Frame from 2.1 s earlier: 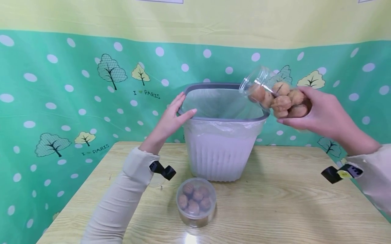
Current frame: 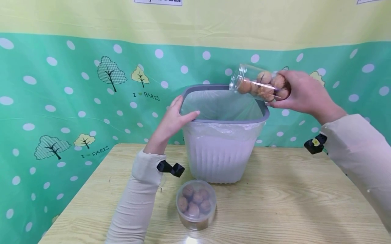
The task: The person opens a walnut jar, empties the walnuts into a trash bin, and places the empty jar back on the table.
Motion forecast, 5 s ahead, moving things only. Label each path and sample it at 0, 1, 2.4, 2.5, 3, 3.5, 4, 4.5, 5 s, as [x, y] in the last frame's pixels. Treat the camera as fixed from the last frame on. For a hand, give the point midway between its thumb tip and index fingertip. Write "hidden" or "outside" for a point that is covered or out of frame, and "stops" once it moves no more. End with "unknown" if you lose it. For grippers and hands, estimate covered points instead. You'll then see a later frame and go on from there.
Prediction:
right hand: [272, 95] [272, 87] [270, 87] [270, 86] [270, 87] [271, 87] [274, 88] [271, 89] [271, 89]

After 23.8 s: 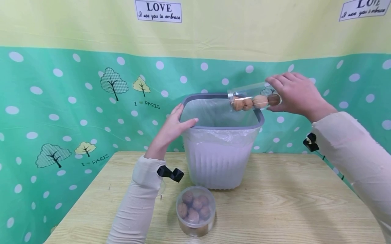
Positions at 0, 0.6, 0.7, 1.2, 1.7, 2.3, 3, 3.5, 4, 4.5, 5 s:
clear plastic walnut jar: [254, 97] [252, 93] [252, 92] [251, 95] [249, 96] [256, 94] [253, 95] [249, 95] [247, 99] [247, 97] [253, 89]

